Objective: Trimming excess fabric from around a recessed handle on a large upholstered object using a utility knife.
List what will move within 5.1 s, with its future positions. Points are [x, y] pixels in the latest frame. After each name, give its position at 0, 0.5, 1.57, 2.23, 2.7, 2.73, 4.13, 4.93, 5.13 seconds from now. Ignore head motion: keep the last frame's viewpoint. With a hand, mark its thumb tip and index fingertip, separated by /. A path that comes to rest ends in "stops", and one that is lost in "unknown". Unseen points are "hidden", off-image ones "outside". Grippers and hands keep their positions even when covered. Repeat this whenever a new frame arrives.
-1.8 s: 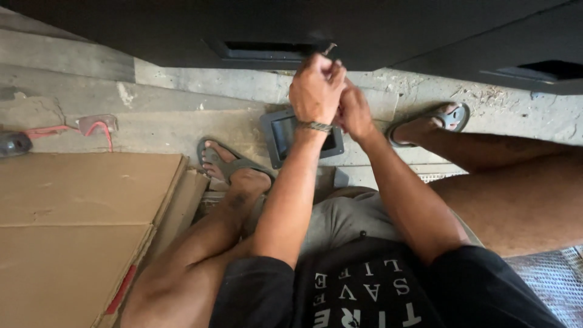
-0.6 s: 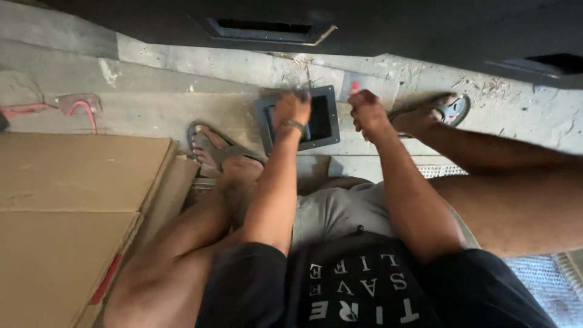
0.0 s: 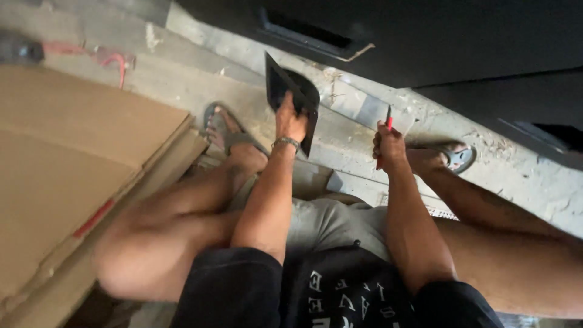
red utility knife: [388, 128] [369, 123] [361, 121] stops
black recessed handle: [292, 98] [255, 47] [276, 17] [268, 3] [260, 18] [261, 19] [241, 58] [267, 57] [267, 56]
left hand: [304, 110]/[291, 94] [310, 43]/[296, 18] [327, 30]/[310, 6] [331, 30]/[316, 31] [325, 28]/[309, 27] [325, 28]/[307, 26] [271, 32]/[270, 36] [287, 27]/[283, 19] [289, 25]/[278, 21]
right hand: [382, 121]/[379, 136] [364, 124]/[363, 133] [354, 125]/[360, 133] [308, 159]/[307, 157] [332, 95]/[342, 96] [330, 108]/[340, 106] [375, 164]/[375, 155] [343, 118]/[342, 105] [341, 109]/[337, 99]

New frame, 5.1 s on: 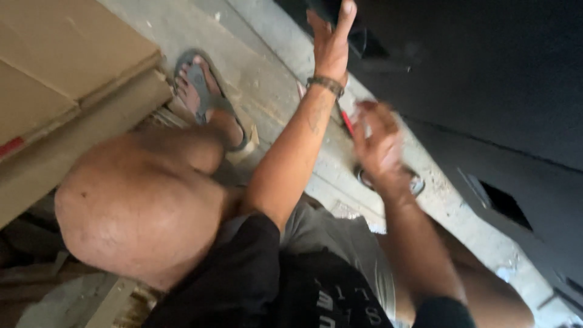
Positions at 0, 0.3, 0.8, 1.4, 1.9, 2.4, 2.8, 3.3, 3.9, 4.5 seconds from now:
red utility knife: [347, 123] [347, 123] [347, 123] [343, 124] [345, 131] [354, 118] [358, 106] [366, 111] stops
black recessed handle: [351, 32] [348, 36] [340, 46] [344, 30] [339, 48] [287, 98] [300, 113] stops
left hand: [346, 12]/[323, 1] [335, 20]/[311, 12] [297, 45]/[305, 35] [345, 43]/[351, 24] [348, 60]/[337, 46] [301, 96]/[286, 95] [330, 94]/[320, 96] [364, 105]/[358, 100] [371, 117]/[364, 125] [372, 119]/[352, 116]
right hand: [356, 118]/[356, 107] [401, 70]/[378, 100] [383, 112]/[380, 113] [338, 129]/[349, 119] [338, 141]/[347, 132] [344, 124]/[350, 115] [352, 114]/[353, 109] [360, 115]/[366, 107] [361, 116]/[359, 115] [362, 113]/[358, 113]

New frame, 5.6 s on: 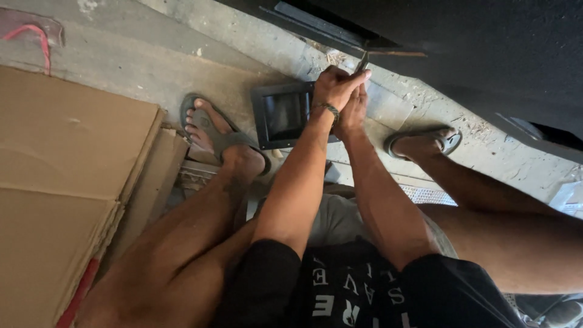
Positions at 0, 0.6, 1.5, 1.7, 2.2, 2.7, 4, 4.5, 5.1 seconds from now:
red utility knife: [361, 67] [349, 76] [356, 78] [358, 80] [356, 78] [358, 86] [357, 94] [354, 93] [360, 83]
left hand: [369, 75]/[349, 83] [359, 74]/[342, 70] [349, 59]/[346, 57] [350, 61]/[348, 58] [352, 60]/[349, 58] [347, 57]/[346, 55] [356, 59]/[353, 63] [352, 60]/[353, 62] [361, 59]/[361, 58]
right hand: [346, 78]/[343, 80] [347, 82]/[345, 83] [349, 80]/[355, 76] [350, 84]/[356, 76] [353, 88]/[357, 79] [351, 97]/[360, 86] [360, 81]/[357, 92] [356, 87]/[353, 93] [364, 93]/[362, 87]

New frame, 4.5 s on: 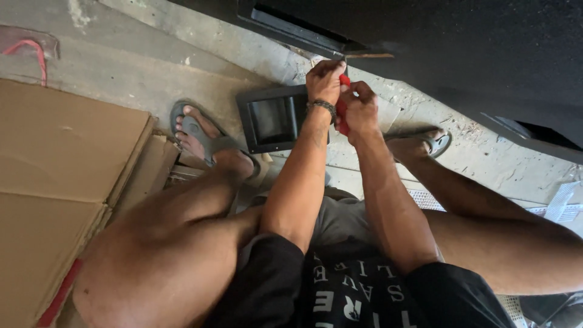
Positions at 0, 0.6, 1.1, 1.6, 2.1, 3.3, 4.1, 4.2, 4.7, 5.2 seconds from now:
red utility knife: [343, 94] [350, 86] [349, 95] [351, 88] [346, 90] [348, 94] [342, 111] [343, 110] hidden hidden
right hand: [344, 87]/[342, 93] [353, 94]/[351, 88] [353, 91]/[345, 90] [354, 96]/[350, 89] [351, 99]/[347, 94] [351, 101]/[348, 98] [350, 89]/[338, 96] [355, 87]/[343, 94] [352, 81]/[343, 91] [348, 79]/[339, 94]

